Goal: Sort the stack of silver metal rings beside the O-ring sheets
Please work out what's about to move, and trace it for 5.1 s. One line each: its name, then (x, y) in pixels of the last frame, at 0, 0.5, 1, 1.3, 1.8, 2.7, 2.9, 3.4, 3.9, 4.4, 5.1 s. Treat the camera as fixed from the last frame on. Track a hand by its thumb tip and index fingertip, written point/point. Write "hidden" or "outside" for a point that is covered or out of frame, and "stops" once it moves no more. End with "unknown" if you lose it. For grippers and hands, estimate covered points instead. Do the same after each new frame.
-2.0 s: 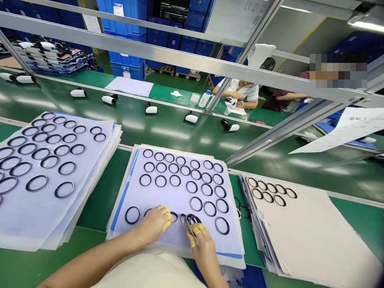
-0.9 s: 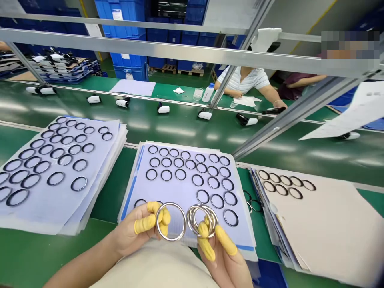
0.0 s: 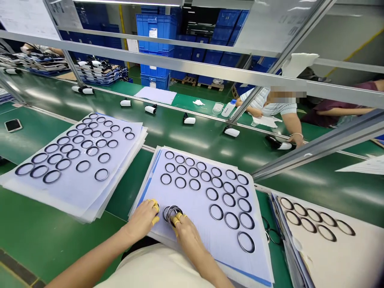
stack of silver metal rings: (173, 214) (199, 216) (224, 241) (222, 235) (211, 239) (207, 249) (232, 266) (281, 272) outside outside outside
silver metal ring: (152, 207) (162, 206) (197, 240) (202, 244) (196, 243) hidden hidden hidden hidden hidden hidden
silver metal ring: (169, 214) (188, 215) hidden hidden hidden hidden hidden hidden hidden hidden hidden
left hand: (158, 215)/(159, 216) (158, 208)/(157, 215) (184, 232)/(187, 239) (188, 234)/(189, 239) (182, 233)/(184, 239) (216, 253)/(220, 248) (245, 271)/(254, 270) (271, 261)/(286, 262) (286, 274)/(313, 277) outside/(313, 281) outside
right hand: (173, 223)/(170, 226) (197, 218)/(195, 224) (235, 248)/(228, 250) (234, 246)/(231, 245) (218, 254)/(207, 253) (244, 287)/(226, 250) outside/(235, 264) outside outside outside outside

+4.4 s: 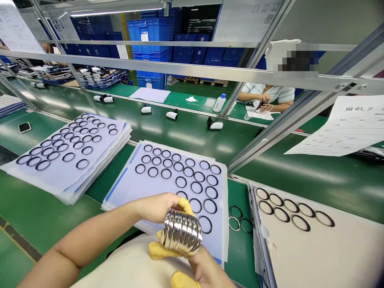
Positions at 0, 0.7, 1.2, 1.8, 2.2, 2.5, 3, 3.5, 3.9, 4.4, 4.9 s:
stack of silver metal rings: (181, 232) (189, 241) (190, 248) (196, 254) (196, 258) (195, 263) (197, 241) (209, 238) (208, 236) (202, 241) (200, 230)
left hand: (186, 231)/(191, 225) (181, 231)/(193, 230) (187, 241)/(198, 237) (186, 247)/(194, 238) (192, 248)/(194, 240) (199, 248)/(200, 247) (169, 214)/(175, 211) (189, 252)/(180, 271) (195, 222)/(196, 248) (201, 244)/(182, 242) (192, 224)/(200, 234)
right hand: (172, 281)/(158, 246) (170, 283)/(159, 247) (170, 269)/(159, 248) outside/(167, 268) outside/(161, 264) (173, 268)/(172, 264) (177, 248)/(174, 226) outside/(178, 216) outside/(189, 205) (194, 284)/(182, 216) (201, 274)/(174, 241)

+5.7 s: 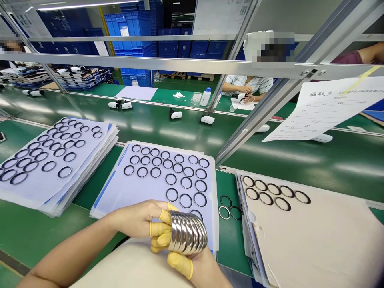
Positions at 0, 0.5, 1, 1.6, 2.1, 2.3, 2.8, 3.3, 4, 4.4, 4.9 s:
stack of silver metal rings: (188, 234) (187, 221) (187, 223) (181, 224) (177, 231) (182, 232) (177, 236) (191, 243) (186, 246) (174, 241) (171, 229)
left hand: (172, 229)/(179, 241) (168, 209)/(170, 215) (170, 214)/(173, 239) (177, 227)/(161, 226) (173, 222)/(178, 230) (171, 225)/(173, 234) (156, 239)/(156, 248) (165, 231)/(187, 261) (178, 237)/(180, 255) (169, 233)/(173, 245) (166, 226)/(169, 230)
right hand: (171, 263)/(155, 249) (170, 227)/(164, 223) (178, 262)/(163, 213) (160, 257)/(161, 206) (167, 271)/(150, 253) (164, 268)/(148, 252) (160, 255)/(157, 232) outside/(168, 211) outside/(157, 236) (160, 273)/(153, 235) (157, 274)/(147, 239)

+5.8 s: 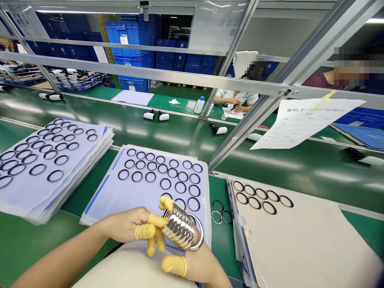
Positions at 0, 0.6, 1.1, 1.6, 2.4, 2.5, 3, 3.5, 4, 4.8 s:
stack of silver metal rings: (181, 229) (177, 252) (171, 254) (169, 243) (177, 244) (176, 242) (173, 238) (172, 219) (178, 224) (177, 219)
left hand: (153, 231)/(172, 246) (172, 261)/(161, 258) (165, 245)/(169, 254) (149, 233)/(143, 245) (160, 236)/(175, 248) (163, 240)/(174, 242) (163, 239)/(165, 244) (159, 216)/(166, 225) (166, 222)/(173, 225) (157, 208)/(160, 206)
right hand: (167, 273)/(153, 217) outside/(164, 212) outside/(142, 282) outside/(136, 267) (154, 282)/(155, 217) (151, 280)/(146, 231) (155, 266)/(144, 233) (159, 233)/(155, 222) (167, 228)/(168, 208) (169, 220)/(172, 200)

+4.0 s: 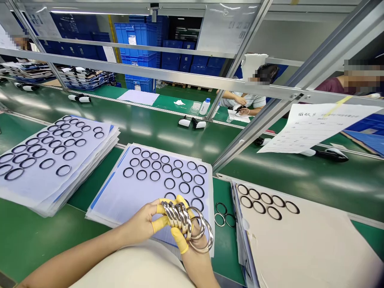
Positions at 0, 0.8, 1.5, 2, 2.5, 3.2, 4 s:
stack of silver metal rings: (185, 222) (184, 218) (176, 220) (169, 211) (149, 203) (123, 186) (114, 204)
silver metal ring: hidden hidden (159, 222) (147, 193) hidden hidden (115, 180)
left hand: (173, 220)/(180, 223) (164, 207)/(166, 205) (157, 216)/(153, 227) (145, 198)/(150, 197) (128, 200)/(131, 191) (113, 192)/(118, 183) (101, 188)/(106, 183)
right hand: (174, 226)/(175, 207) (175, 218)/(178, 199) (172, 215)/(168, 211) (163, 212)/(165, 203) (147, 206)/(147, 203) (120, 190)/(121, 187) (117, 202)/(111, 202)

